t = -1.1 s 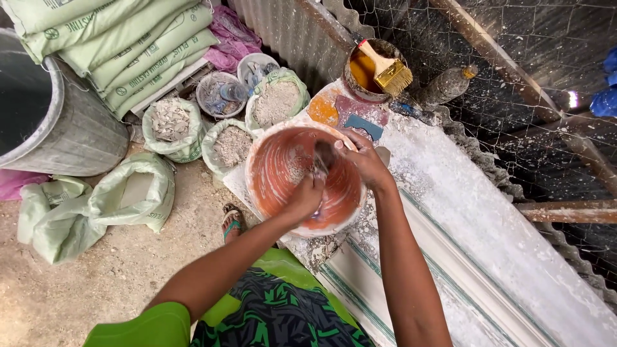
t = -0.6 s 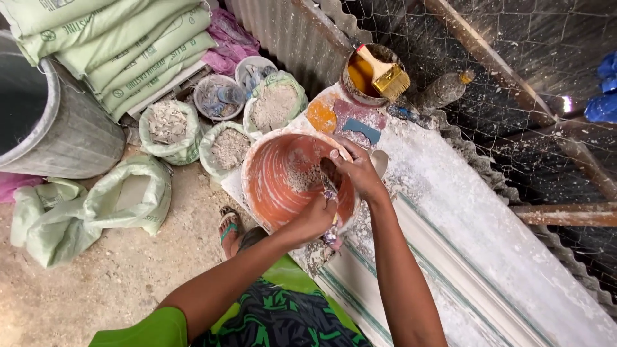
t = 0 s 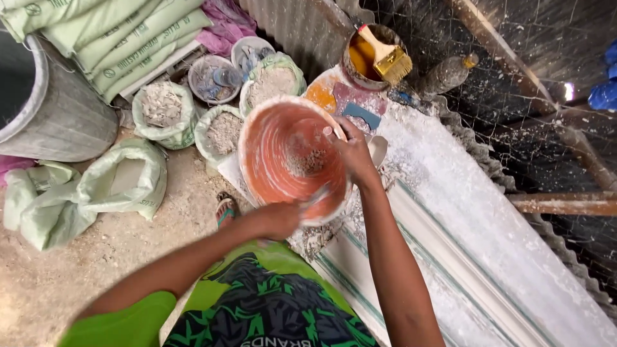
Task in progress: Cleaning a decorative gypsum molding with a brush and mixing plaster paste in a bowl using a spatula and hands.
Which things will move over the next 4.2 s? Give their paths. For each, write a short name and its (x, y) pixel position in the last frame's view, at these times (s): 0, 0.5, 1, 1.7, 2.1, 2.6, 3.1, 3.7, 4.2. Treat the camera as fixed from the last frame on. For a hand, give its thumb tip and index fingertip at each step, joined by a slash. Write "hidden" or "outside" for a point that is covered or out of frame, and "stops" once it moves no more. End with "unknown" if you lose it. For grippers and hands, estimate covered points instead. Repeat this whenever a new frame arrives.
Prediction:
orange plastic bucket: (295, 160) (284, 158) (278, 160) (324, 157) (366, 193) (378, 187) (361, 185) (284, 154) (96, 64)
metal spatula with purple patterned handle: (314, 198) (288, 159) (266, 145) (225, 118) (250, 130) (270, 164) (265, 181) (276, 162) (286, 143)
left hand: (295, 216)/(286, 208) (279, 170)/(274, 176) (262, 164)/(255, 164) (206, 139)/(213, 136) (250, 152)/(247, 131) (253, 191)/(266, 165) (271, 199)/(273, 199) (232, 147)/(252, 140) outside/(49, 98)
right hand: (322, 132)/(324, 118) (304, 121)/(305, 111) (289, 125)/(291, 111) (353, 158)/(372, 148) (394, 228)/(393, 213) (412, 219)/(410, 201) (404, 218)/(410, 203) (326, 174)/(350, 160) (189, 48)/(199, 53)

